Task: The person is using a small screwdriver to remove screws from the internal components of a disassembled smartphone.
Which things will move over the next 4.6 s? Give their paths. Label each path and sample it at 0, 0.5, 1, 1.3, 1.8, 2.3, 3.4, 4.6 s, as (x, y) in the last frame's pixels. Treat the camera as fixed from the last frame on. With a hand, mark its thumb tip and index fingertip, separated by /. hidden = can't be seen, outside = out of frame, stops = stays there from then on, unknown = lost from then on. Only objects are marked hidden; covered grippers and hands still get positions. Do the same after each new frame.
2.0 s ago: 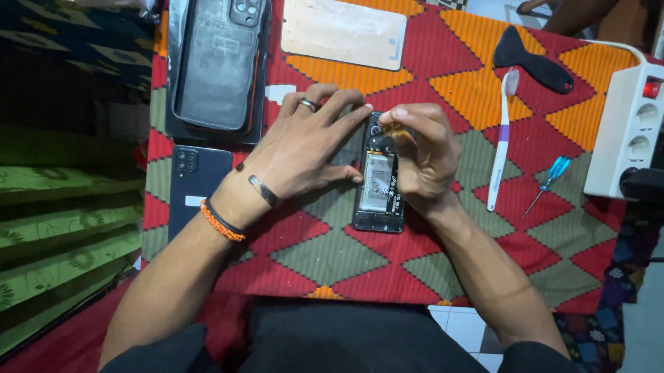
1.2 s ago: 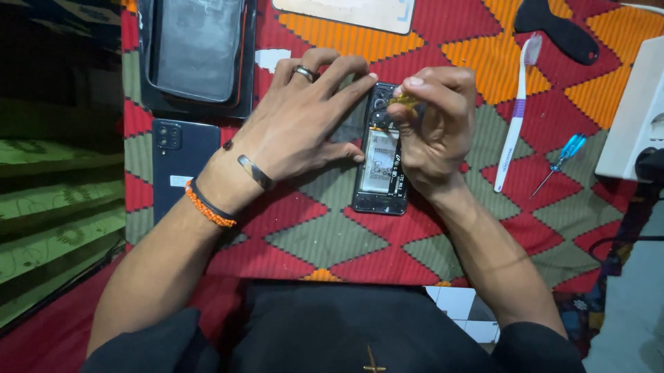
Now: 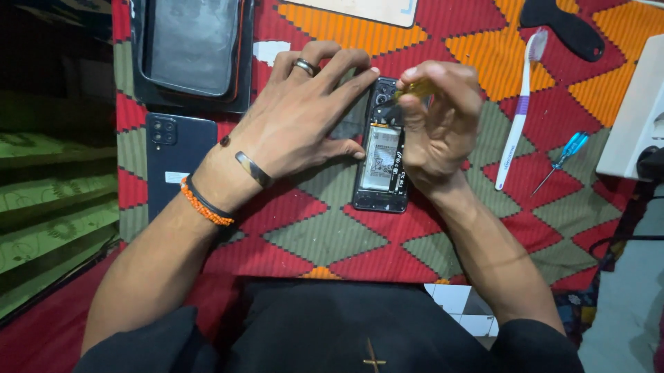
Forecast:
yellow-handled screwdriver: (413, 90) (409, 94) (407, 99) (409, 99) (411, 92) (407, 95) (411, 95) (408, 106)
right hand: (410, 95)/(431, 74) (426, 98)/(422, 74) (401, 102)/(420, 85) (411, 103)/(422, 76) (417, 96)/(444, 72) (418, 103)/(423, 76) (407, 99)/(425, 75) (395, 106)/(414, 88)

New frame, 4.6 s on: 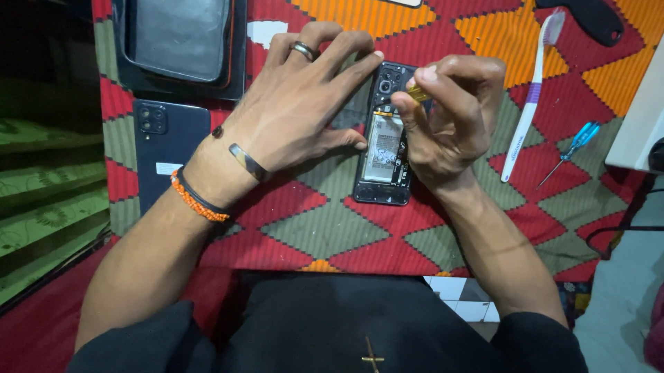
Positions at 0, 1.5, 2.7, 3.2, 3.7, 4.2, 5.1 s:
right hand: (401, 93)/(423, 73) (413, 97)/(424, 83) (421, 97)/(439, 80) (431, 97)/(437, 70) (410, 110)/(426, 77) (412, 103)/(427, 83) (426, 107)/(443, 83)

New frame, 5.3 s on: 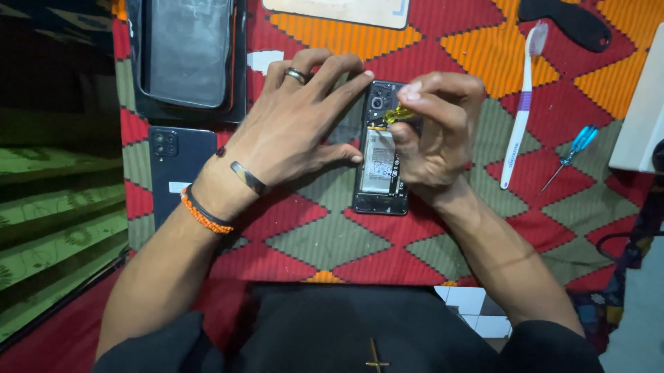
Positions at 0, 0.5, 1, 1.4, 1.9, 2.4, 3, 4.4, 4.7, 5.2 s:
right hand: (401, 125)/(410, 98) (405, 111)/(413, 93) (413, 118)/(409, 90) (410, 123)/(412, 93) (404, 118)/(412, 94) (420, 114)/(416, 92) (400, 116)/(408, 97) (403, 113)/(412, 98) (395, 121)/(408, 99) (407, 114)/(417, 87)

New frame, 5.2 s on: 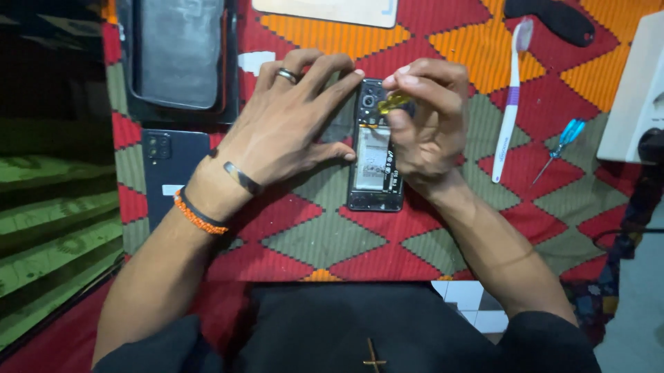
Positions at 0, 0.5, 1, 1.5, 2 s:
right hand: (397, 110)/(405, 83) (397, 106)/(408, 87) (388, 111)/(407, 88) (399, 102)/(422, 76) (411, 103)/(424, 81)

